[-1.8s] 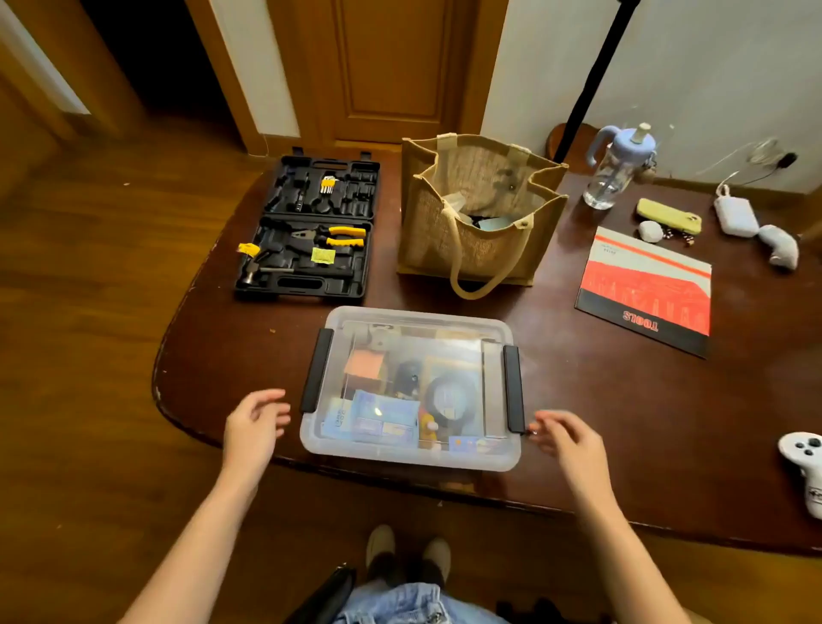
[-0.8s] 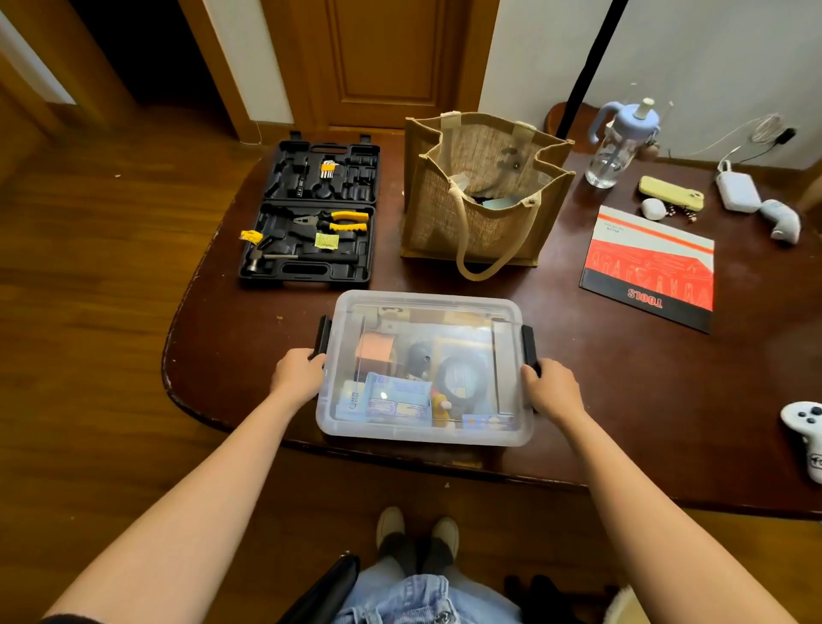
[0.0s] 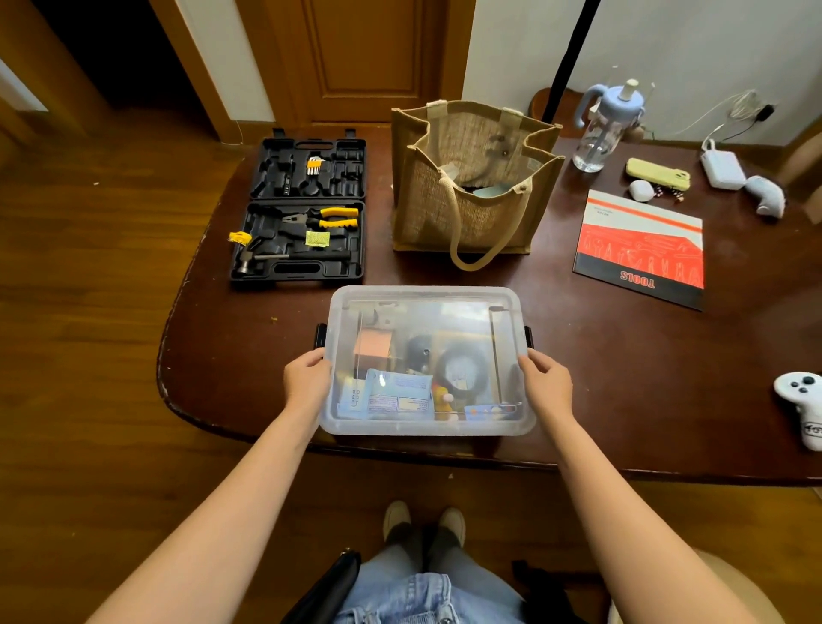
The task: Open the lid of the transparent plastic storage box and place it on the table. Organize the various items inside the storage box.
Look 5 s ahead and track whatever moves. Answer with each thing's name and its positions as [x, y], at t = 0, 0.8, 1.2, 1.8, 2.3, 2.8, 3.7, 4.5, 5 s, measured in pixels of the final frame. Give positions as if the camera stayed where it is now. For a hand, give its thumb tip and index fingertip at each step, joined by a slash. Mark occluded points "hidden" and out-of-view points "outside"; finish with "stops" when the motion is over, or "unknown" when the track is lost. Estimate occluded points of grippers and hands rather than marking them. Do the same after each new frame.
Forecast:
clear plastic lid: [426, 359] [712, 271] [687, 326] [646, 378] stops
tiny bottle with white cap: hidden [546, 389] [546, 389] [546, 389] [546, 389] [546, 389] hidden [547, 387] [563, 339]
flat beige package: hidden [486, 316] [486, 316] [486, 316] [486, 316] [486, 316] [457, 315] [467, 318] [454, 320]
left hand: [328, 363]/[345, 352] [517, 290]/[499, 278] [632, 292]/[659, 320] [607, 419]/[616, 411] [605, 411]/[612, 410] [522, 319]/[537, 320] [404, 298]/[422, 296] [458, 318]/[469, 304] [432, 316]/[453, 309]
right hand: [523, 360]/[516, 366] [752, 343]/[774, 317] [767, 393]/[736, 347] [720, 421]/[720, 406] [721, 421]/[717, 410] [607, 338]/[593, 335] [477, 326]/[475, 326] [542, 393]/[546, 379] [551, 341]/[551, 341]

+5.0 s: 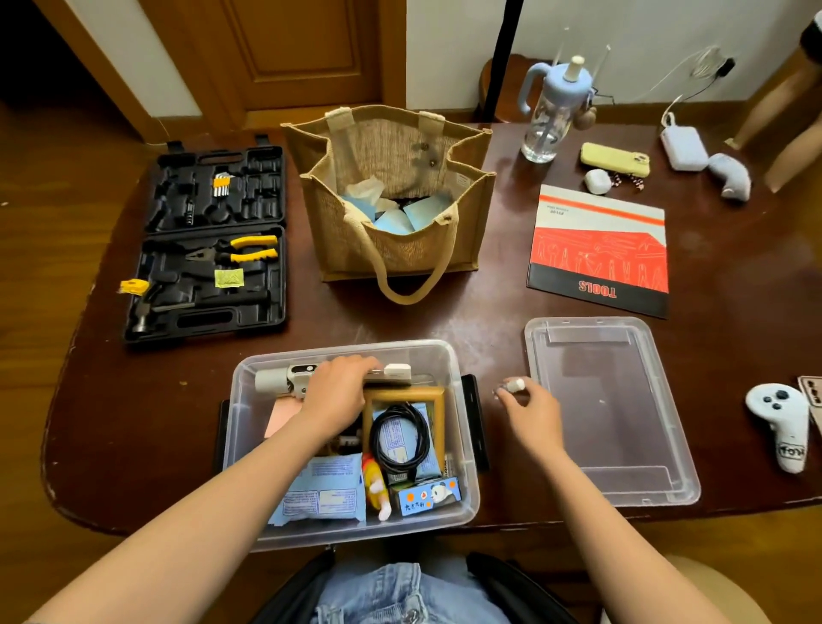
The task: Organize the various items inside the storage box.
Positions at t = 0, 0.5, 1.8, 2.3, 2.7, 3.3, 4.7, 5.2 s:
tiny bottle with white cap: [512, 386] [425, 353] hidden hidden hidden [426, 373] stops
flat beige package: [388, 373] [373, 379] [388, 375] [365, 366] stops
left hand: [357, 378]/[384, 364] [338, 381]/[372, 373] [364, 379]/[378, 362] [411, 396]/[418, 368] [417, 370]/[415, 387] [421, 367]/[417, 378] [419, 376]/[426, 374] [383, 393]/[396, 382]
right hand: [499, 390]/[500, 387] [418, 358]/[421, 361] [429, 373]/[419, 379] [466, 350]/[460, 344] [468, 371]/[470, 385] [461, 379]/[448, 382] [460, 378]/[445, 380] [470, 333]/[453, 327]

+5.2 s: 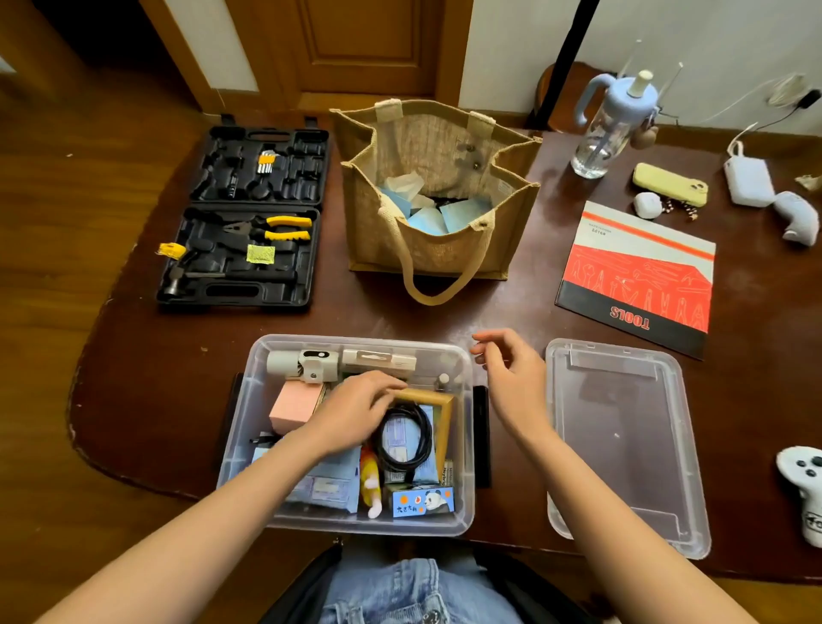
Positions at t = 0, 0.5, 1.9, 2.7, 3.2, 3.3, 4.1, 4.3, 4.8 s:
wooden frame with coiled black cable and blue packet: [411, 435] [408, 431] [395, 436] [385, 423] [316, 423] [306, 430] [320, 433] [312, 432] [295, 445]
cartoon boy figure in red and yellow: [370, 480] [370, 480] [370, 480] [370, 480] [370, 480] [370, 480] [370, 480] [361, 484] [330, 477]
small blue cartoon box: [423, 502] [423, 502] [423, 502] [423, 502] [413, 487] [412, 484] [398, 463] [414, 503] hidden
white cylindrical gadget: [303, 364] [310, 367] [274, 361] stops
left hand: [392, 391]/[407, 382] [301, 383]/[319, 361] [343, 404]/[354, 397] [374, 429]/[368, 402] [295, 437]/[306, 382] [286, 446]/[298, 388] [298, 449]/[310, 411] [293, 450]/[305, 414] [271, 470]/[287, 431]
right hand: [489, 345]/[472, 336] [396, 414]/[408, 402] [403, 448]/[397, 417] [384, 408]/[387, 389] [377, 394]/[369, 405] [358, 401]/[355, 410] [394, 483]/[396, 453] [375, 456]/[386, 473] [354, 418]/[355, 421]

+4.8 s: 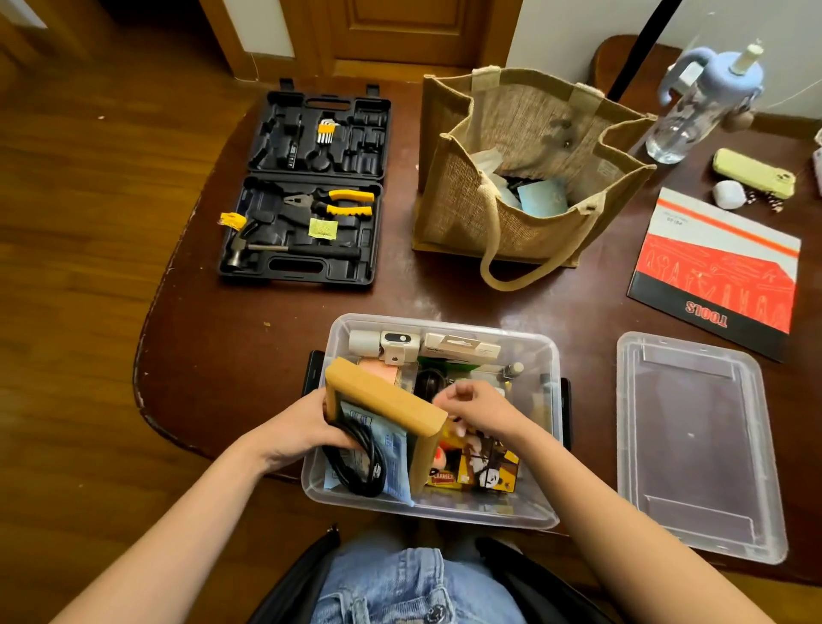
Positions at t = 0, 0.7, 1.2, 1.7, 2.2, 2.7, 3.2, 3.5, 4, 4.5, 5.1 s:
wooden frame with coiled black cable and blue packet: [379, 428] [378, 423] [367, 405] [385, 412] [387, 406] [400, 382] [415, 364] stops
pink box with clear top: [379, 373] [377, 365] [444, 385] [478, 416] [482, 420] [490, 415] [436, 372] [437, 362] [379, 360] [369, 351] [369, 351]
light blue wipes pack: hidden hidden [390, 474] [400, 470] [396, 468] [403, 434] [401, 432] [401, 432] [401, 432] [401, 432] hidden
cartoon boy figure in red and yellow: [443, 455] [443, 455] [443, 455] [443, 455] [443, 455] [443, 455] [443, 455] [443, 455] [443, 455] [443, 455] [461, 456]
small blue cartoon box: hidden hidden hidden hidden hidden hidden hidden hidden [497, 417] [389, 454] hidden
yellow cartoon bear box: [488, 463] [488, 463] [488, 463] [488, 463] [488, 463] [488, 463] [488, 463] [488, 463] [507, 459] [397, 471] [397, 471]
left hand: [364, 452]/[373, 414] [366, 448]/[374, 409] [363, 429]/[369, 387] [388, 431]/[387, 390] [383, 396]/[369, 363] [379, 363]/[358, 340] [453, 364]/[444, 314] [439, 390]/[450, 330] [397, 372]/[410, 333] [445, 370]/[459, 368] [464, 430]/[469, 423]
right hand: [432, 404]/[434, 407] [374, 374]/[384, 400] [439, 398]/[443, 405] [477, 427]/[501, 413] [475, 419]/[507, 399] [488, 412]/[512, 381] [436, 365]/[431, 357] [502, 435]/[514, 447] [498, 444]/[501, 416] [428, 432]/[427, 428] [492, 425]/[496, 381]

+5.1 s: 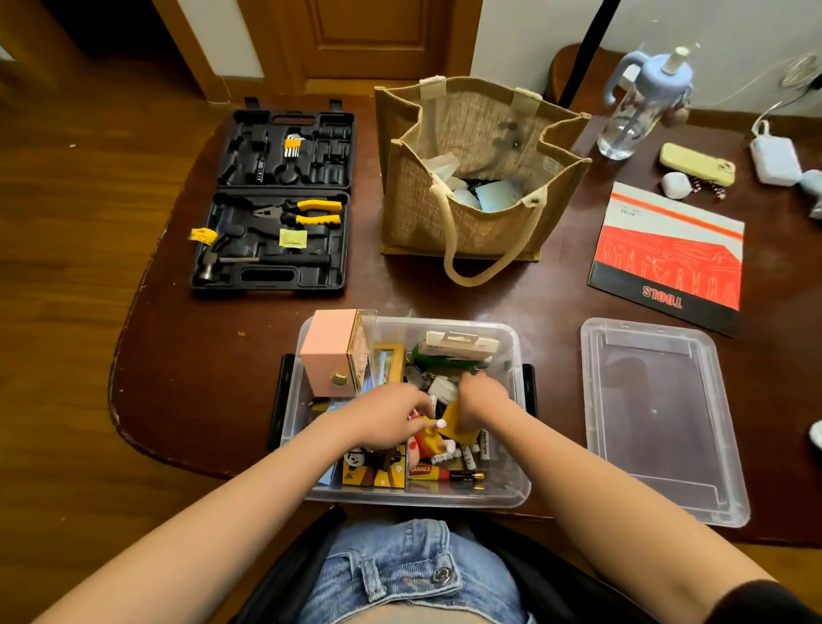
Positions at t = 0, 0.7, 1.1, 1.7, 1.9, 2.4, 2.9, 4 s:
flat beige package: [460, 345] [460, 345] [460, 345] [460, 345] [440, 353] [446, 341] stops
yellow tape measure: [459, 419] [456, 412] [437, 420] [428, 434] stops
left hand: [432, 418]/[438, 412] [447, 431]/[463, 374] [448, 451]/[452, 407] [425, 459]/[445, 411] [421, 457]/[439, 406] [419, 456]/[433, 407] stops
right hand: [464, 415]/[467, 373] [441, 412]/[459, 401] [440, 436]/[433, 428] [475, 427]/[472, 423] [477, 418]/[472, 420] [472, 414]/[465, 416] [474, 387]/[464, 374] [477, 418]/[473, 420]

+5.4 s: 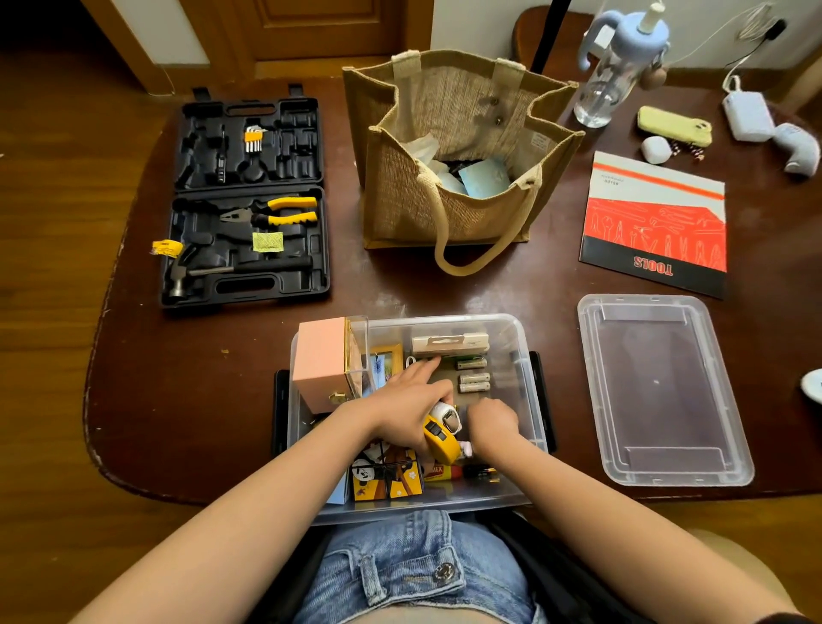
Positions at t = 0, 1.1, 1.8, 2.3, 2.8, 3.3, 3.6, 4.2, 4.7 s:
right hand: [485, 417]/[479, 419] [464, 411]/[466, 415] [484, 410]/[477, 400] [486, 446]/[480, 441] [486, 408]/[478, 406] [486, 419]/[478, 422] [474, 428]/[473, 425] [476, 411]/[469, 407] [483, 425]/[477, 427]

